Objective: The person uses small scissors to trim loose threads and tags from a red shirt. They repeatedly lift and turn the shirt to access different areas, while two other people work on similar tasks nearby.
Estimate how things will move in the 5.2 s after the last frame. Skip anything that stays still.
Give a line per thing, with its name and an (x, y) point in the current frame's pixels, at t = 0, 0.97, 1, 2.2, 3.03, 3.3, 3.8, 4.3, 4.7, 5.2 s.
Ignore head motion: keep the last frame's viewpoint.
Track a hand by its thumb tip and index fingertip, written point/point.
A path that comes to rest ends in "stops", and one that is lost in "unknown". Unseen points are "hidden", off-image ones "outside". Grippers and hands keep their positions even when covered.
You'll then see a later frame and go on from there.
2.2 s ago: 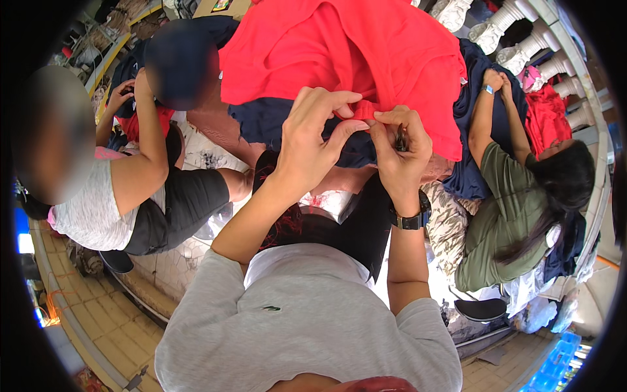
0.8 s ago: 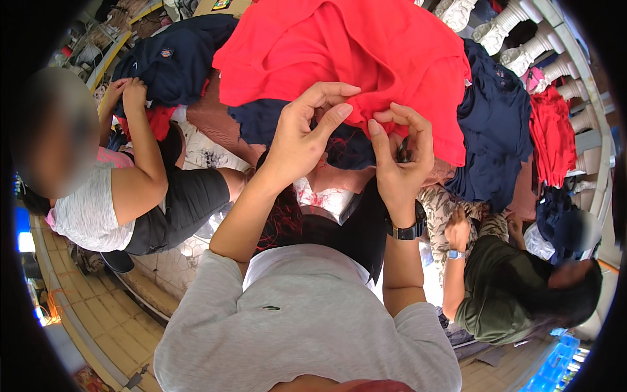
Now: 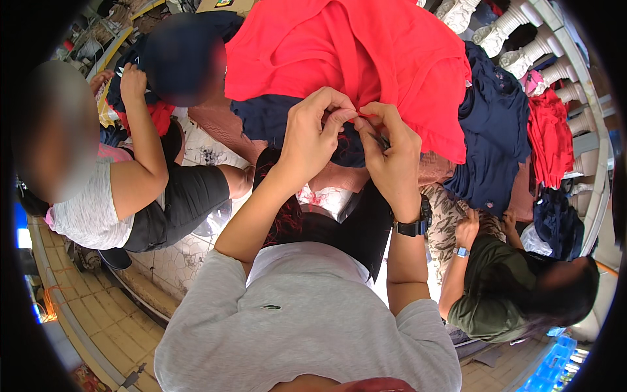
red shirt: (349, 57) (350, 65) (351, 66) (365, 50) (359, 36) (358, 37) (362, 44) (364, 44) (367, 43) (363, 50)
small black scissors: (382, 140) (387, 157) (385, 163) (432, 122) (446, 115) (445, 124) (455, 130) (462, 126) (443, 145) (499, 173)
left hand: (350, 112)/(348, 108) (355, 118)/(353, 119) (354, 118)/(352, 120) (364, 54)/(361, 39) (403, 94)/(397, 81) (396, 82)/(390, 83) (342, 161)/(340, 145) (399, 72)/(406, 55) (377, 103)/(393, 70) (323, 82)/(328, 51)
right hand: (362, 127)/(367, 111) (368, 137)/(375, 131) (366, 139)/(370, 137) (393, 93)/(421, 82) (428, 86)/(417, 92) (430, 98)/(419, 105) (445, 105)/(433, 111) (439, 100)/(450, 92) (410, 123)/(422, 117) (470, 143)/(484, 143)

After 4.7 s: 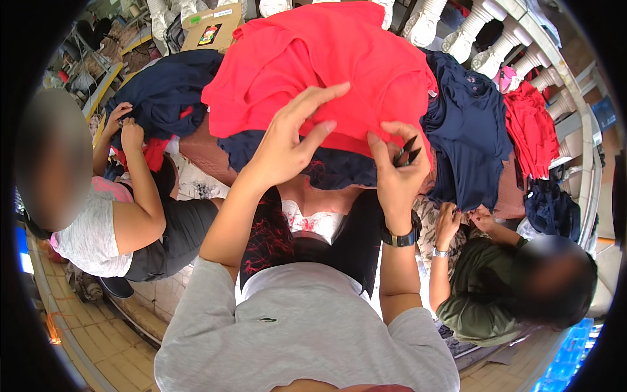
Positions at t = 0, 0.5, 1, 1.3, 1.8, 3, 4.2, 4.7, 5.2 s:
red shirt: (323, 74) (321, 82) (307, 82) (309, 82) (314, 86) (307, 86) (291, 82) (312, 82) (308, 81)
small black scissors: (405, 156) (462, 172) (389, 148) (364, 156) (326, 144) (410, 164) (455, 167) (436, 89) (434, 88)
left hand: (336, 128)/(348, 96) (289, 116)/(290, 88) (231, 106)/(220, 91) (297, 110)/(293, 98) (302, 111)/(298, 111) (236, 122)/(237, 106) (171, 103)/(177, 97) (221, 82)/(215, 67) (219, 100)/(206, 98)
right hand: (372, 141)/(381, 133) (430, 149)/(442, 147) (372, 143)/(375, 125) (340, 143)/(344, 138) (309, 137)/(307, 139) (380, 153)/(397, 136) (434, 130)/(438, 128) (415, 69)/(429, 74) (410, 73)/(426, 70)

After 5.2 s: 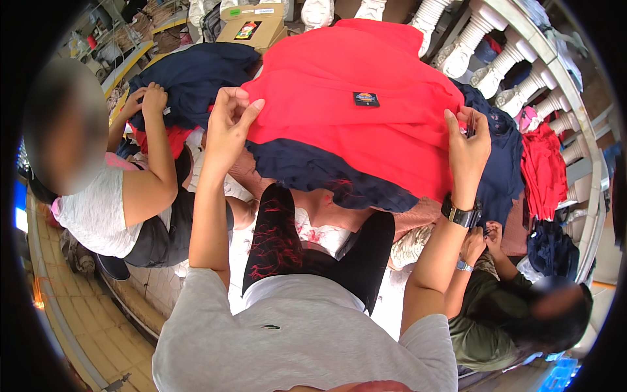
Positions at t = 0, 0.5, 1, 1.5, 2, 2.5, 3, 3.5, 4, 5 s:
red shirt: (355, 102) (347, 100) (356, 98) (353, 106) (352, 94) (360, 104) (364, 110) (379, 103) (381, 109) (381, 102)
small black scissors: (468, 128) (361, 106) (512, 131) (465, 61) (422, 18) (423, 97) (415, 170) (451, 159) (484, 148) (444, 163)
left hand: (260, 103)/(247, 98) (271, 111)/(270, 103) (294, 57)/(292, 44) (299, 41)/(292, 31) (321, 39)/(325, 7) (326, 167)/(332, 134) (314, 81)/(317, 69) (323, 58)/(324, 48) (374, 83)/(370, 61) (401, 116)/(402, 109)
right hand: (449, 111)/(463, 109) (327, 107)/(337, 87) (450, 83)/(465, 77) (331, 67)/(341, 57) (400, 16)/(399, 10) (438, 157)/(440, 135) (401, 141)/(394, 154) (462, 70)/(460, 85) (460, 111)/(478, 127) (427, 145)/(438, 139)

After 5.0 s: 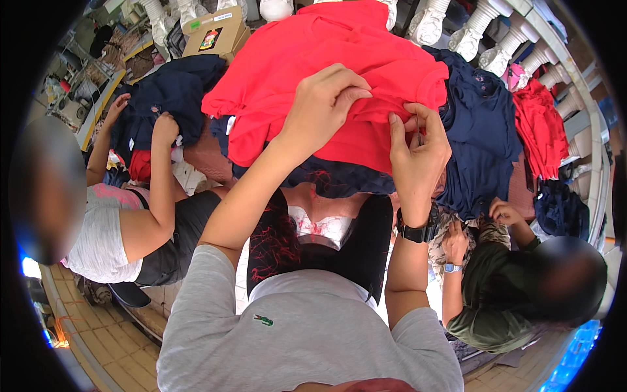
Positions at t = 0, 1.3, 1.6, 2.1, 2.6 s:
small black scissors: (419, 135) (383, 142) (453, 146) (447, 132) (443, 130)
left hand: (361, 93)/(361, 86) (348, 152)/(351, 147) (364, 149)/(373, 134) (408, 101)/(405, 96) (406, 109)/(405, 95)
right hand: (396, 119)/(407, 110) (394, 114)/(380, 151) (430, 116)/(440, 113) (419, 116)/(425, 112) (421, 112)/(423, 112)

